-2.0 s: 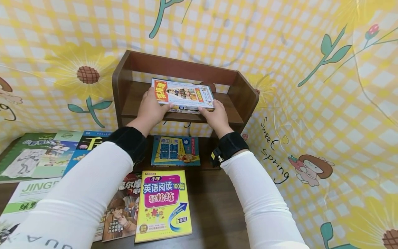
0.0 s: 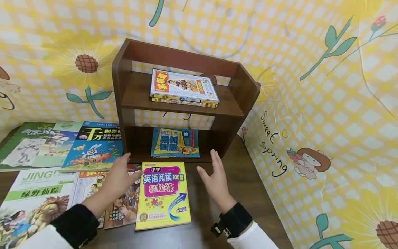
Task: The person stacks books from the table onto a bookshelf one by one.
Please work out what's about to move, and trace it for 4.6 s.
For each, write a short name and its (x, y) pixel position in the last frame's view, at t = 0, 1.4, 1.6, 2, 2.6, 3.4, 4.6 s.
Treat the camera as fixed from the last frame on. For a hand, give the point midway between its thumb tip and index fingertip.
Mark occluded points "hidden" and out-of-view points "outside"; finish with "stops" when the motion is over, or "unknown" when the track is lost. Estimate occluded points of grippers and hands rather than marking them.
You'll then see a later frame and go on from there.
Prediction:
yellow English reading book: (163, 194) (165, 193) (164, 191) (164, 189) (167, 175) (168, 177) (170, 173)
left hand: (130, 161) (143, 193) (146, 188) (148, 181) (145, 171) (128, 160) (139, 165)
right hand: (198, 157) (181, 195) (183, 193) (184, 187) (178, 180) (187, 167) (190, 152)

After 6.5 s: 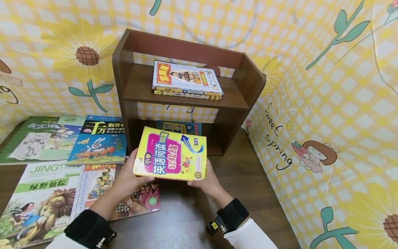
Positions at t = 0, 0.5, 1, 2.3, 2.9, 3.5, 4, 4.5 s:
yellow English reading book: (171, 154) (176, 155) (178, 151) (177, 139) (178, 135) stops
left hand: (142, 159) (146, 163) (150, 159) (155, 147) (156, 143) (157, 141) (154, 142) (139, 155)
right hand: (188, 165) (192, 162) (192, 159) (189, 150) (190, 146) (190, 144) (192, 144) (198, 154)

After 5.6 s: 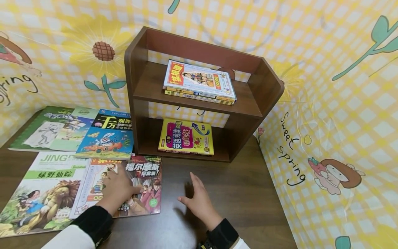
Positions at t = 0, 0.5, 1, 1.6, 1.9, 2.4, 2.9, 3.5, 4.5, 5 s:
brown Sherlock Holmes book: (139, 185) (139, 186) (147, 187) (159, 185) (159, 183) (163, 182) (167, 188) (171, 188) (169, 159) (166, 154)
left hand: (126, 176) (125, 176) (128, 179) (139, 173) (139, 171) (138, 168) (142, 166) (145, 172) (142, 156) (138, 154)
right hand: (180, 182) (180, 183) (184, 184) (176, 185) (173, 183) (184, 172) (185, 168) (186, 167) (203, 153) (191, 161)

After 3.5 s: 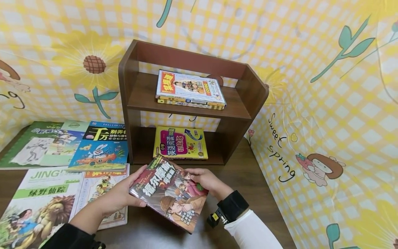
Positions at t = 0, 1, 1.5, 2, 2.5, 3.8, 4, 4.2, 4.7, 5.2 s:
brown Sherlock Holmes book: (170, 193) (167, 165) (164, 160) (171, 155) (182, 131) (190, 99) (191, 97) (191, 94) (191, 89) (191, 87)
left hand: (143, 181) (139, 165) (134, 163) (138, 160) (148, 135) (162, 100) (162, 97) (162, 96) (166, 93) (165, 89)
right hand: (182, 172) (198, 158) (187, 166) (195, 164) (204, 142) (209, 107) (210, 104) (209, 104) (208, 100) (207, 97)

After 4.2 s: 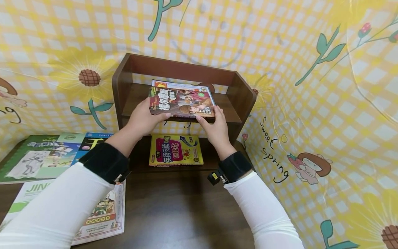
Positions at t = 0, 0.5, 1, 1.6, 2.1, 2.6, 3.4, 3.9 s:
brown Sherlock Holmes book: (182, 102) (183, 97) (183, 95) stops
blue book with rabbit cover: (89, 147) (89, 147) (89, 147) (89, 147) (89, 147) (89, 147) (89, 147) (83, 152)
right hand: (201, 110) (200, 106) (198, 104) (199, 102) (200, 102) (200, 114) (181, 170) (171, 188)

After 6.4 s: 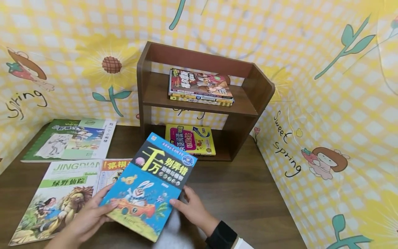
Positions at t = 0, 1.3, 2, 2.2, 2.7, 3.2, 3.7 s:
blue book with rabbit cover: (149, 185) (179, 174) (169, 189) (170, 186) (173, 169) (182, 155) (182, 144)
left hand: (112, 191) (145, 176) (141, 157) (142, 156) (139, 149) (144, 148) (145, 142)
right hand: (168, 188) (193, 177) (186, 182) (187, 178) (199, 161) (204, 156) (198, 156)

